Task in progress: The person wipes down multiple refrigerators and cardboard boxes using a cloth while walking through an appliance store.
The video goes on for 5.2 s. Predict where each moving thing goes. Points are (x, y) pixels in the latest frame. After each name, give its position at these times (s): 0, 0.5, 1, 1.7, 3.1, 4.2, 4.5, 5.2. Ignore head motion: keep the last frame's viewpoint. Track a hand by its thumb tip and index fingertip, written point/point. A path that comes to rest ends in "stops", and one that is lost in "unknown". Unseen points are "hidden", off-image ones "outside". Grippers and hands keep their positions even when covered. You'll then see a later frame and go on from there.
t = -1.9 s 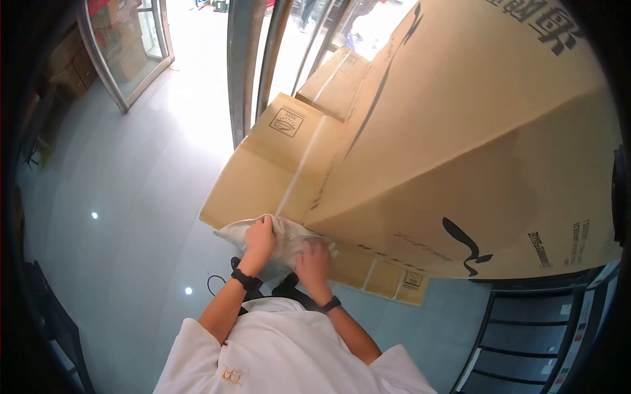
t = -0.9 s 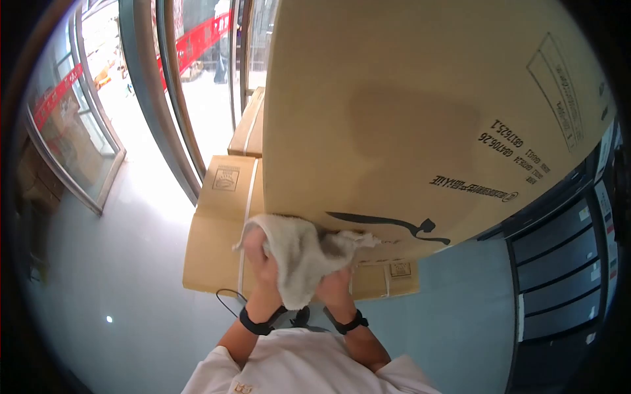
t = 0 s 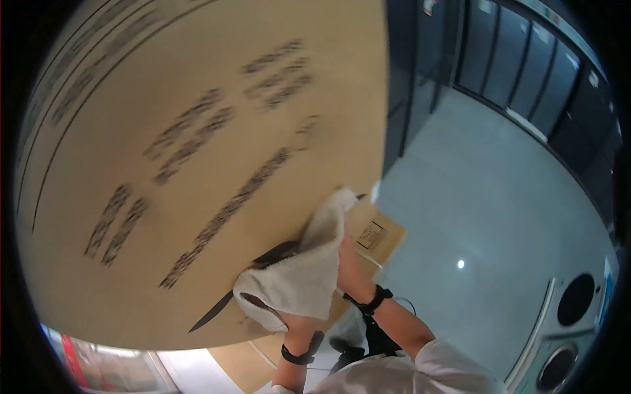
beige cleaning cloth: (304, 276) (401, 222) (413, 151) (379, 57) (365, 42) (365, 43) (361, 28) (362, 43)
left hand: (310, 301)/(275, 272) (418, 228)/(403, 206) (429, 157)/(413, 142) (383, 67)/(364, 58) (353, 46)/(345, 35) (353, 54)/(342, 48) (350, 39)/(340, 34) (353, 50)/(343, 40)
right hand: (309, 272)/(316, 226) (410, 217)/(427, 179) (427, 140)/(426, 130) (394, 50)/(392, 38) (372, 40)/(365, 30) (375, 37)/(367, 28) (375, 22)/(369, 16) (374, 41)/(371, 37)

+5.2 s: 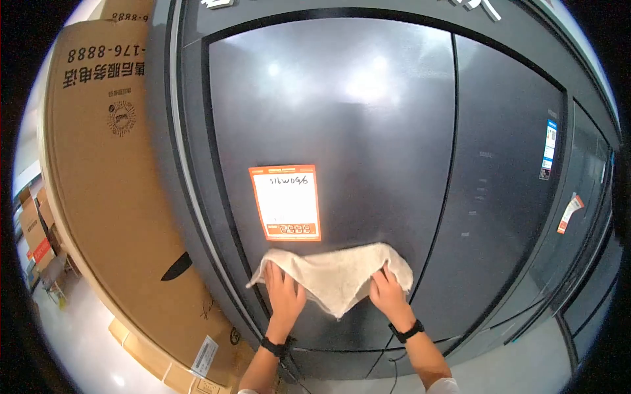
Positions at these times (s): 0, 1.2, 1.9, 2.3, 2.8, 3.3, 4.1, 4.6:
beige cleaning cloth: (334, 276) (425, 302) (460, 294) (497, 293) (534, 270) (551, 272) (593, 253) (590, 244)
left hand: (300, 279)/(290, 258) (415, 304)/(409, 286) (454, 313)/(453, 296) (484, 308)/(487, 294) (532, 286)/(533, 276) (551, 279)/(550, 271) (592, 255)/(592, 249) (590, 249)/(590, 243)
right hand: (374, 279)/(373, 271) (439, 306)/(444, 300) (463, 301)/(471, 292) (508, 291)/(518, 284) (533, 275)/(539, 263) (552, 275)/(557, 268) (597, 255)/(596, 254) (590, 245)/(591, 239)

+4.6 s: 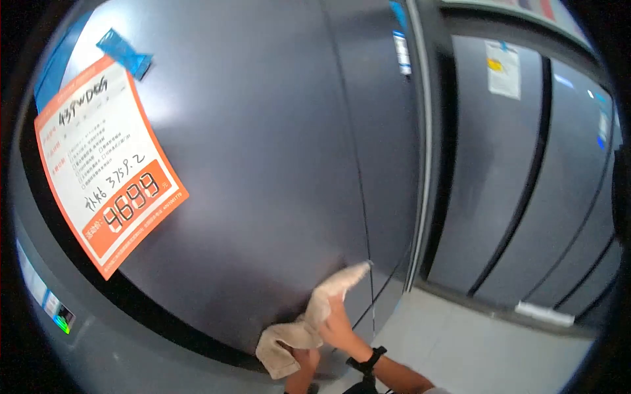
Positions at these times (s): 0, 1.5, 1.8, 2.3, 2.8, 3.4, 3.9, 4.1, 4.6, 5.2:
beige cleaning cloth: (309, 324) (364, 212) (360, 210) (356, 81) (350, 58) (347, 105) (357, 204) (359, 251) (309, 327) (293, 343)
left hand: (312, 344)/(300, 330) (361, 228)/(331, 219) (355, 220)/(336, 208) (353, 77)/(331, 53) (340, 63)/(330, 22) (343, 101)/(344, 59) (367, 214)/(362, 184) (364, 270)/(348, 254) (297, 345)/(274, 351) (291, 350)/(270, 348)
right hand: (318, 320)/(318, 298) (385, 204)/(383, 199) (380, 209)/(371, 200) (370, 102)/(369, 75) (376, 61)/(370, 43) (371, 129)/(368, 117) (383, 223)/(374, 211) (388, 255)/(380, 246) (339, 319)/(340, 311) (301, 358)/(294, 349)

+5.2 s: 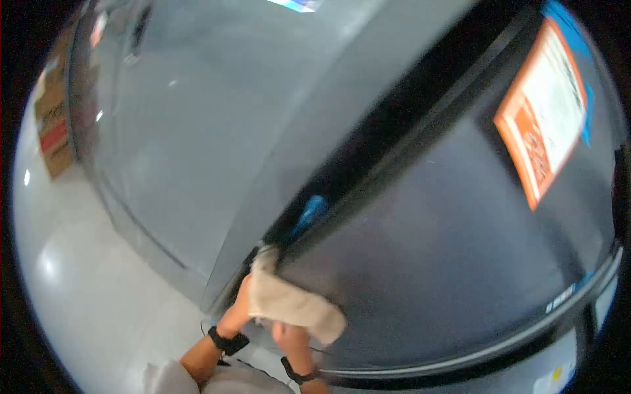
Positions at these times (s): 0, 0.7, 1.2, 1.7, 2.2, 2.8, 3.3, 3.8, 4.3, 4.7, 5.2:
beige cleaning cloth: (291, 302) (328, 331) (385, 344) outside outside hidden hidden hidden hidden hidden hidden
left hand: (279, 301)/(273, 276) (319, 336)/(316, 307) (383, 356)/(389, 338) outside/(430, 390) outside unknown
right hand: (278, 317)/(285, 306) (344, 337)/(361, 329) (378, 351)/(397, 343) outside outside unknown

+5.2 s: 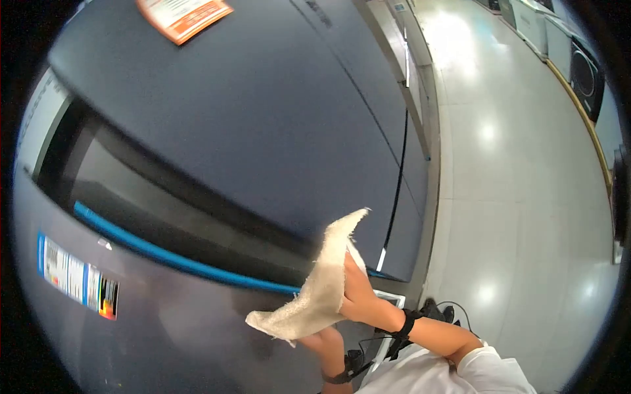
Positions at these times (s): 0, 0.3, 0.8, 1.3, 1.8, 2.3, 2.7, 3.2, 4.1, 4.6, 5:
beige cleaning cloth: (318, 289) (341, 219) (354, 124) (350, 65) (340, 61) (339, 82) (354, 134) (338, 178) (343, 202) (356, 147) (355, 90)
left hand: (314, 315)/(288, 310) (353, 238)/(331, 230) (374, 147)/(349, 139) (360, 93)/(340, 95) (340, 77)/(317, 85) (335, 85)/(302, 91) (343, 143)/(322, 169) (309, 207)/(295, 241) (353, 205)/(335, 209) (348, 149)/(311, 185) (332, 102)/(315, 107)
right hand: (323, 292)/(317, 259) (342, 210)/(335, 186) (345, 112)/(350, 93) (349, 56)/(338, 44) (350, 53)/(336, 43) (357, 83)/(347, 75) (371, 129)/(354, 120) (359, 160)/(348, 153) (350, 182)/(335, 177) (359, 127)/(347, 115) (354, 74)/(348, 64)

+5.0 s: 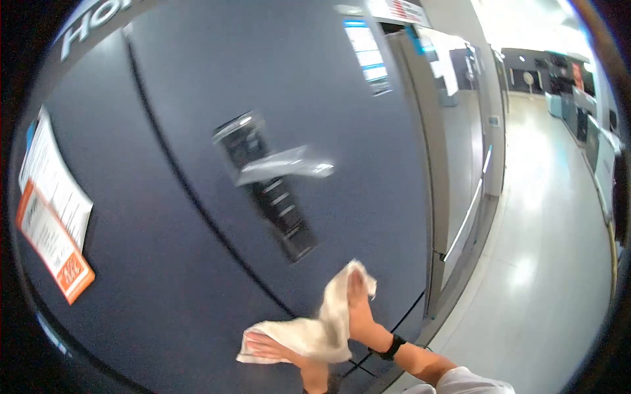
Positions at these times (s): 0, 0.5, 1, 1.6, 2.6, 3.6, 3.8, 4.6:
beige cleaning cloth: (317, 329) (391, 275) (427, 265) (457, 190) (473, 163) (481, 143) (486, 138) (489, 117)
left hand: (290, 319)/(251, 334) (402, 287)/(363, 280) (430, 273)/(405, 259) (464, 192)/(445, 179) (470, 174)/(465, 161) (481, 151)/(473, 146) (484, 147)/(478, 141) (491, 124)/(487, 115)
right hand: (332, 307)/(347, 274) (394, 274)/(396, 249) (429, 265)/(436, 244) (451, 193)/(462, 179) (471, 159)/(474, 148) (481, 138)/(479, 133) (486, 132)/(485, 130) (487, 115)/(486, 113)

